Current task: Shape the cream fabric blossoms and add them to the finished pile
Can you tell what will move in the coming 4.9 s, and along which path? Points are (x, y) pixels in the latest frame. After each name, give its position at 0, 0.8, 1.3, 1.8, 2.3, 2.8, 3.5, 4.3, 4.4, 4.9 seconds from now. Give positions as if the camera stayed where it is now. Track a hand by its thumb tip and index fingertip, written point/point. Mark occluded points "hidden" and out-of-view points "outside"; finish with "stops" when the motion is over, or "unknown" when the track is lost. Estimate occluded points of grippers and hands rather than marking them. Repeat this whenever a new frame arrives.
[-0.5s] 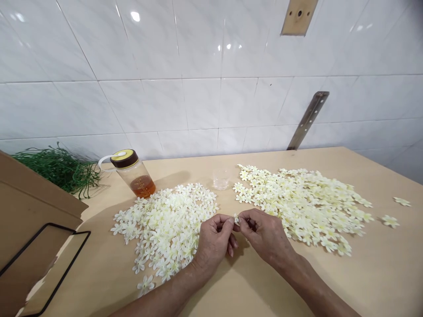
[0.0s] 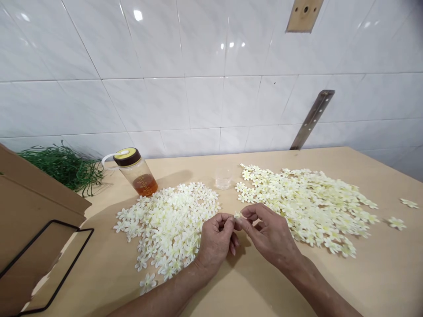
right hand: (243, 220)/(244, 219) (251, 214)/(249, 220) (256, 204)/(253, 206) (247, 216)/(241, 213) (247, 218)/(246, 228) (247, 219)/(245, 228) (243, 223)/(239, 227) (243, 218)/(238, 222) (243, 219)/(238, 220) (245, 219)/(240, 225)

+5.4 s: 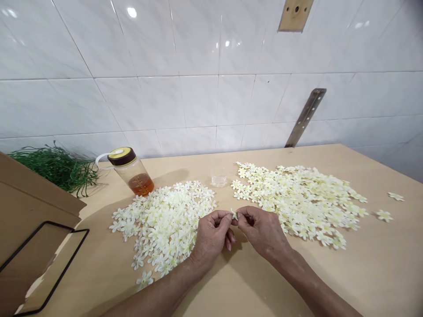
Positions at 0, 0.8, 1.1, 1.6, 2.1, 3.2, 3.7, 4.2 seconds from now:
small cream fabric blossom: (234, 215) (231, 212) (233, 214) (234, 215) (234, 215) (237, 216) (238, 216) (242, 210)
right hand: (242, 216)/(240, 225) (240, 214)/(236, 219) (242, 216)/(238, 221) (241, 216)/(237, 214) (235, 220)/(233, 225) (242, 211)/(241, 222) (241, 211)/(247, 224) (242, 208)/(247, 223)

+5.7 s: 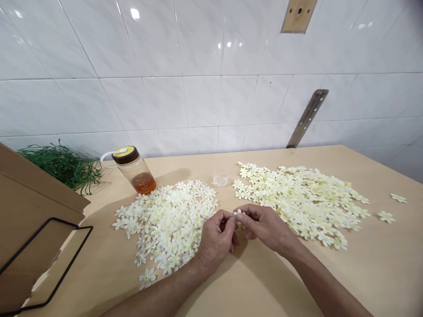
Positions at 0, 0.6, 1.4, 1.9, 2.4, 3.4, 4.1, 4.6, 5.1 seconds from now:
small cream fabric blossom: (238, 214) (240, 214) (237, 219) (239, 223) (239, 225) (239, 219) (247, 219) (249, 217) (250, 214)
right hand: (240, 217)/(238, 217) (243, 211)/(243, 220) (241, 213)/(238, 211) (219, 174)/(221, 172) unknown

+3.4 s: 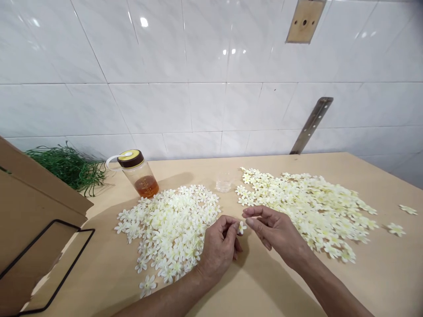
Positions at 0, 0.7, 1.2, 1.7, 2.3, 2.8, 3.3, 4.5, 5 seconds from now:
small cream fabric blossom: (242, 227) (251, 227) (253, 226) (254, 223) (256, 221) (254, 223) (254, 219) (242, 227) (238, 224)
right hand: (247, 221)/(244, 218) (249, 227)/(246, 231) (252, 219)/(255, 234) (256, 217)/(253, 228) (256, 221)/(257, 229) (255, 221)/(255, 229) (258, 216)/(261, 234) (252, 228)/(250, 236) (257, 217)/(260, 232)

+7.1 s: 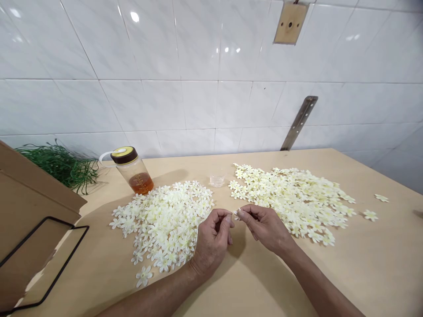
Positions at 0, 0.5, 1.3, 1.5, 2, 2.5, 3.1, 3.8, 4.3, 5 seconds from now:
small cream fabric blossom: (235, 215) (218, 225) stops
small cream fabric blossom: (237, 214) (221, 213) stops
cream fabric blossom with yellow center: hidden hidden (236, 193) (240, 192) (237, 197) (241, 192) (241, 190) (241, 194) (241, 197) (248, 192)
left hand: (230, 218)/(232, 219) (261, 278)/(270, 284) (244, 245)/(254, 245) (243, 243)/(254, 243) (246, 246)/(255, 243) (246, 244)/(252, 243) (244, 239)/(247, 238) (240, 237)/(246, 236) stops
right hand: (240, 213)/(239, 222) (232, 215)/(226, 200) (236, 196)/(235, 192) (239, 193)/(238, 191) (236, 200)/(233, 194) (240, 192)/(237, 199) (241, 192)/(239, 195) (243, 192)/(241, 203) (239, 196)/(239, 209) (242, 192)/(242, 196)

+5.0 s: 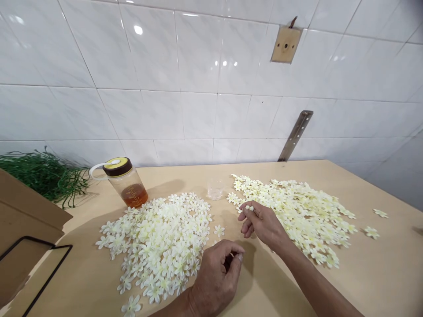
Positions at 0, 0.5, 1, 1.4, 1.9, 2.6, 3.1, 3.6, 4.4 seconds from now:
cream fabric blossom with yellow center: (249, 208) (245, 207) (237, 215) (237, 217) (230, 233) (229, 232) (229, 234) (229, 231) (233, 235)
left hand: (240, 258)/(245, 256) (239, 258)/(246, 259) (236, 247)/(240, 248) (231, 236)/(230, 232) (225, 226)/(227, 230) (225, 224)/(227, 229) (225, 226)/(230, 235) (227, 227)/(230, 234) (230, 230)/(231, 234)
right hand: (242, 208)/(242, 212) (244, 206)/(246, 222) (237, 216)/(237, 224) (239, 216)/(240, 230) (234, 237)/(227, 236) (233, 229)/(230, 231) (234, 230)/(231, 236) (235, 229)/(234, 235) (236, 227)/(236, 238)

